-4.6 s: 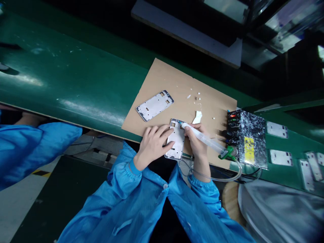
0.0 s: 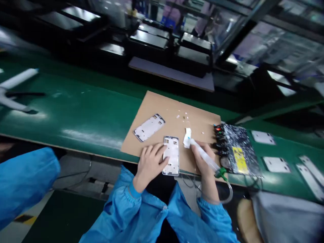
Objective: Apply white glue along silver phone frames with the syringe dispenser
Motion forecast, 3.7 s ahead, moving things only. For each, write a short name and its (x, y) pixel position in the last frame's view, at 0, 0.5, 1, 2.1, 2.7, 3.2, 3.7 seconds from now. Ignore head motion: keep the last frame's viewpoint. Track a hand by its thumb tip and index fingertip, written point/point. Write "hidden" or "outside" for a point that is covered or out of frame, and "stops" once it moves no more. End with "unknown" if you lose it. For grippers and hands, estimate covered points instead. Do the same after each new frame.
white glue syringe dispenser with green cap: (206, 157) (210, 159) (209, 157) (204, 159) (204, 158) (202, 147) (201, 147)
right hand: (193, 145)/(194, 143) (195, 145)/(195, 144) (194, 144)/(197, 143) (193, 145)/(192, 143) (194, 144)/(196, 141) (200, 146)/(200, 138) (212, 144)/(211, 137)

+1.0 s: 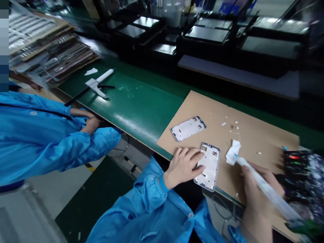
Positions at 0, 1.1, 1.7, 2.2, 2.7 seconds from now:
white glue syringe dispenser with green cap: (268, 191) (257, 190) (258, 189) (257, 173) (256, 173)
left hand: (206, 166)/(204, 155) (199, 162)/(204, 155) stops
right hand: (245, 165)/(248, 165) (242, 166)/(240, 163) (244, 165)/(247, 163) (255, 171)/(256, 161) (279, 176)/(278, 166)

